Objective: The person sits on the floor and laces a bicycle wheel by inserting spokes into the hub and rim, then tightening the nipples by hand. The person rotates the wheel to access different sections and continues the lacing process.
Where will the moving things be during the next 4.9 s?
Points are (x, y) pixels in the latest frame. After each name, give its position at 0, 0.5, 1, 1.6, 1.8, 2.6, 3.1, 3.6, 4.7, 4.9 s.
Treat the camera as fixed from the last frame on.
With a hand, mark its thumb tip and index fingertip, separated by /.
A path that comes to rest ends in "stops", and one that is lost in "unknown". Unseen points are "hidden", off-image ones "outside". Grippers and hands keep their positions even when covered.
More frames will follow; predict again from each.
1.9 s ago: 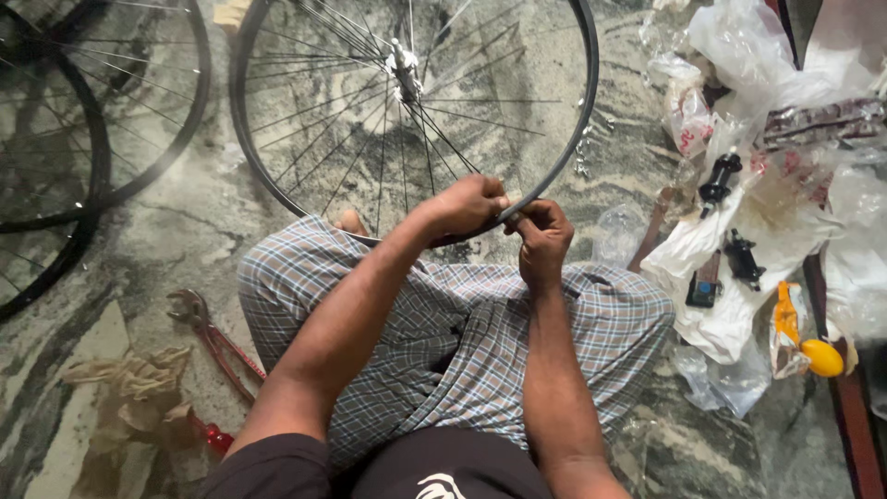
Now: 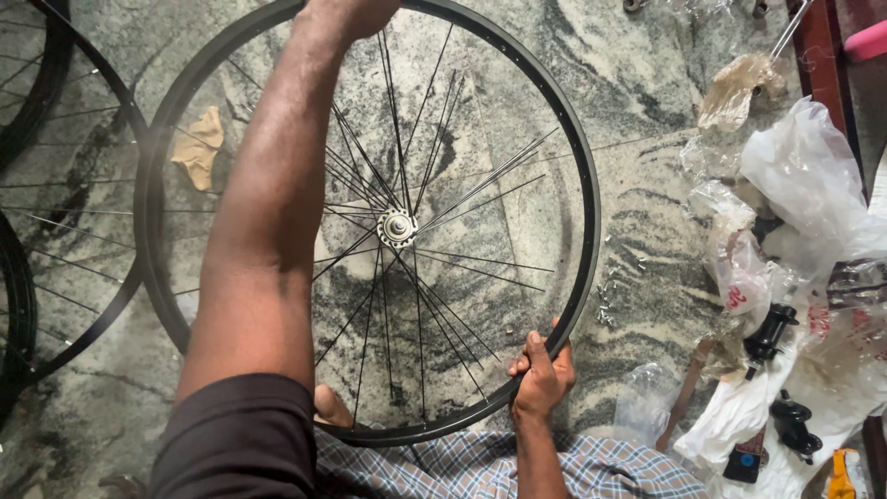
black bicycle wheel with silver hub: (395, 227) (388, 221) (403, 221) (434, 243) (431, 230) (403, 228) (398, 224) (400, 226) (394, 228) (392, 228)
right hand: (535, 335)/(553, 319) (532, 336)/(549, 320) (535, 347)/(552, 332) (534, 370)/(534, 373) (522, 373)/(537, 370) (466, 247)/(460, 237) (463, 224)/(452, 218) (429, 184)/(414, 175) (472, 268)/(477, 261) (453, 245)/(452, 233)

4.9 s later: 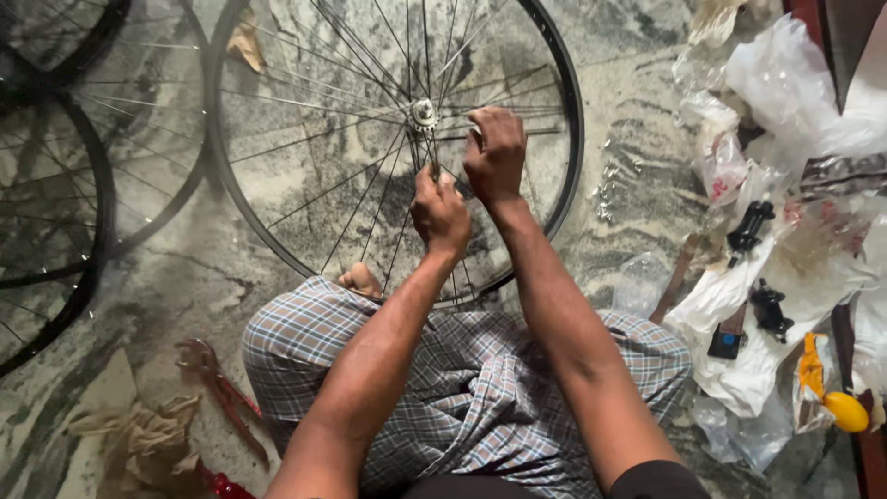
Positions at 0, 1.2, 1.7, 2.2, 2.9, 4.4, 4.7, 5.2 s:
black bicycle wheel with silver hub: (420, 115) (427, 104) (436, 111) (439, 107) (423, 110) stops
bunch of small silver spoke nipples: (606, 194) (606, 194) (606, 194) (602, 204) (597, 216) hidden hidden hidden
left hand: (446, 172)/(438, 163) (472, 196)/(468, 201) (496, 263)/(485, 261) (516, 254)/(505, 253) (515, 232)/(508, 237) (526, 230)/(515, 236) stops
right hand: (474, 132)/(473, 118) (559, 215)/(565, 206) (596, 171)/(649, 163) (603, 208)/(602, 179) (609, 206)/(611, 201) (528, 276)/(534, 277) (532, 273)/(538, 274) (529, 270)/(539, 269)

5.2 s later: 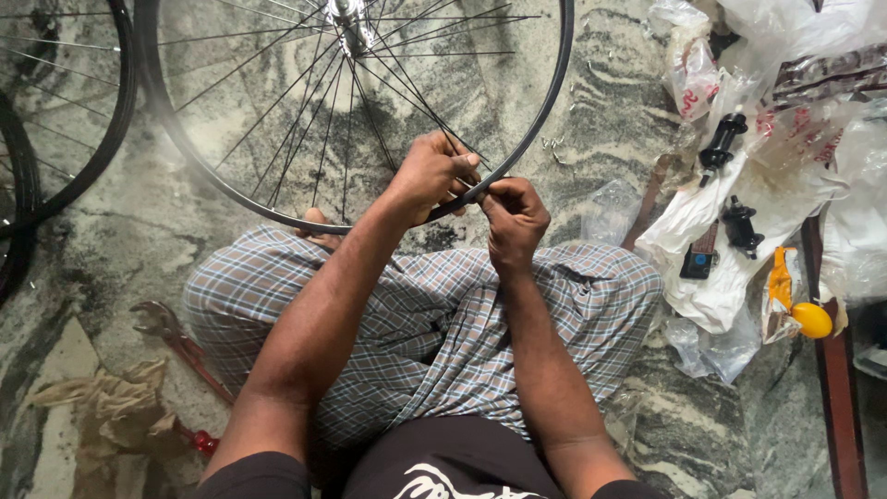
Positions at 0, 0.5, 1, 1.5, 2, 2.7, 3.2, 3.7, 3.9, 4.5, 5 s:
left hand: (475, 153)/(465, 161) (474, 153)/(464, 162) (469, 152)/(452, 160) (479, 167)/(469, 179) (484, 169)/(474, 183) (480, 163)/(463, 179) (466, 166)/(463, 177) (436, 196)/(421, 201) (428, 188)/(401, 186) (450, 177)/(441, 183) (459, 160)/(445, 157)
right hand: (483, 192)/(493, 190) (481, 191)/(483, 189) (481, 189)/(487, 185) (479, 188)/(483, 186) (481, 187)/(485, 186) (480, 186)/(485, 185) (479, 191)/(482, 189) (516, 167)/(512, 168) (493, 170)/(495, 166) (520, 173)/(513, 174) (515, 179)/(513, 168)

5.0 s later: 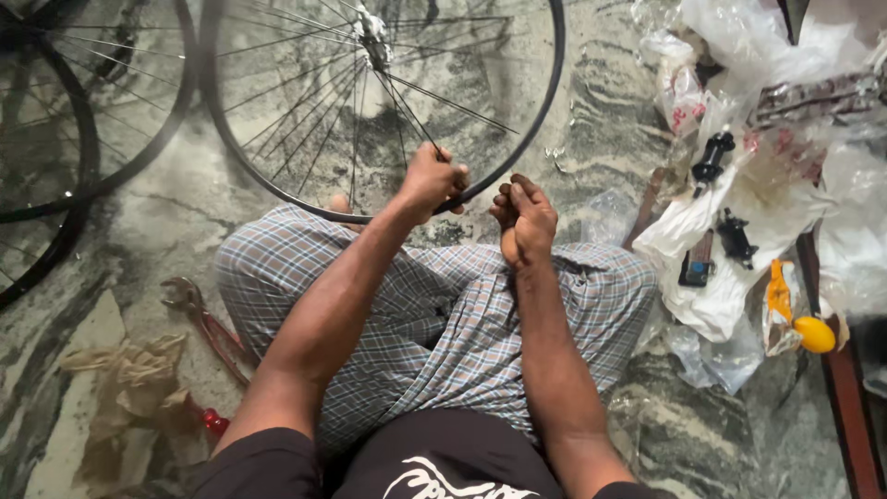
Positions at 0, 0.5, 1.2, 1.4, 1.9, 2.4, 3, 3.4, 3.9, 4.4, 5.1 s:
left hand: (464, 166)/(451, 163) (467, 151)/(461, 157) (473, 158)/(468, 169) (472, 159)/(469, 173) (476, 166)/(463, 177) (492, 172)/(483, 184) (488, 170)/(480, 183) (488, 170)/(475, 186) (470, 138)/(473, 157) (484, 179)/(472, 198) (480, 191)/(470, 202)
right hand: (515, 187)/(514, 177) (491, 197)/(493, 188) (478, 191)/(487, 191) (478, 191)/(493, 190) (480, 191)/(488, 187) (489, 192)/(493, 187) (489, 190)/(493, 186) (489, 190)/(495, 186) (490, 190)/(496, 188) (544, 187)/(544, 180) (553, 187)/(555, 173)

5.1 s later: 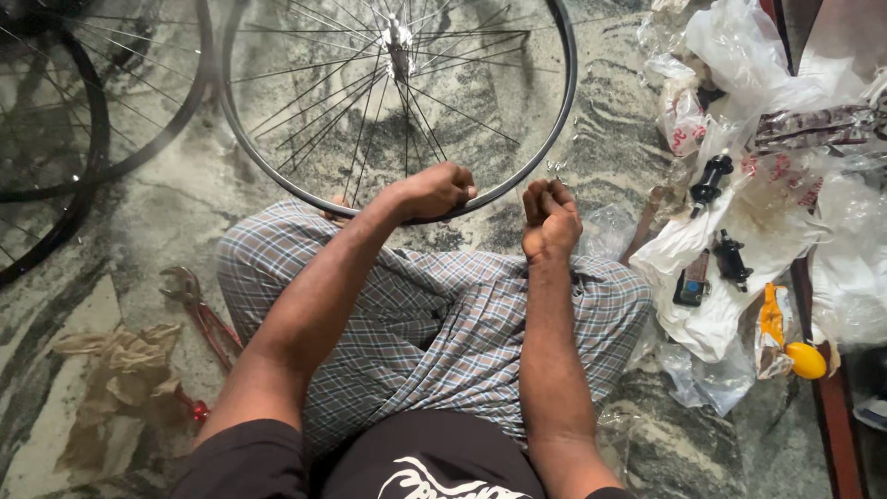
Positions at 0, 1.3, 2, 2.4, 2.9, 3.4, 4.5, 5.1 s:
black bicycle wheel with silver hub: (398, 50) (382, 36) (394, 46) (400, 51) (391, 46) (395, 42) (398, 36) (383, 32)
left hand: (479, 191)/(469, 203) (426, 50)/(421, 38) (455, 151)/(462, 153) (465, 179)/(466, 179) (469, 183)/(471, 175) (472, 165)/(475, 163) (470, 167)/(473, 163) (467, 157)/(474, 148)
right hand: (550, 194)/(553, 180) (538, 161)/(540, 161) (534, 165)/(531, 162) (535, 169)/(532, 166) (547, 163)/(540, 169) (529, 162)/(533, 162) (548, 147)/(548, 155) (544, 128)/(545, 135)

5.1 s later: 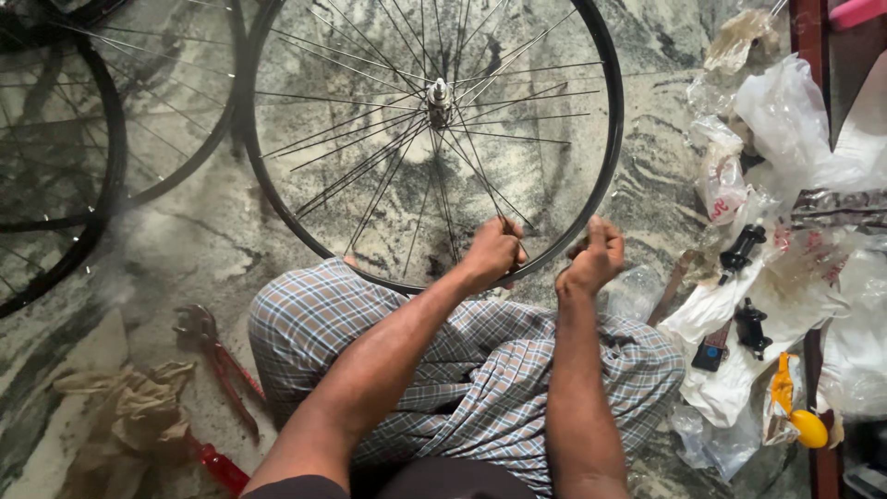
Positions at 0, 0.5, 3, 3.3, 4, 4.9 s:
black bicycle wheel with silver hub: (438, 103) (445, 113) (452, 115) stops
left hand: (513, 242)/(520, 232) (511, 260)/(509, 249) unknown
right hand: (596, 219)/(595, 226) (566, 239)/(578, 242) outside outside outside outside

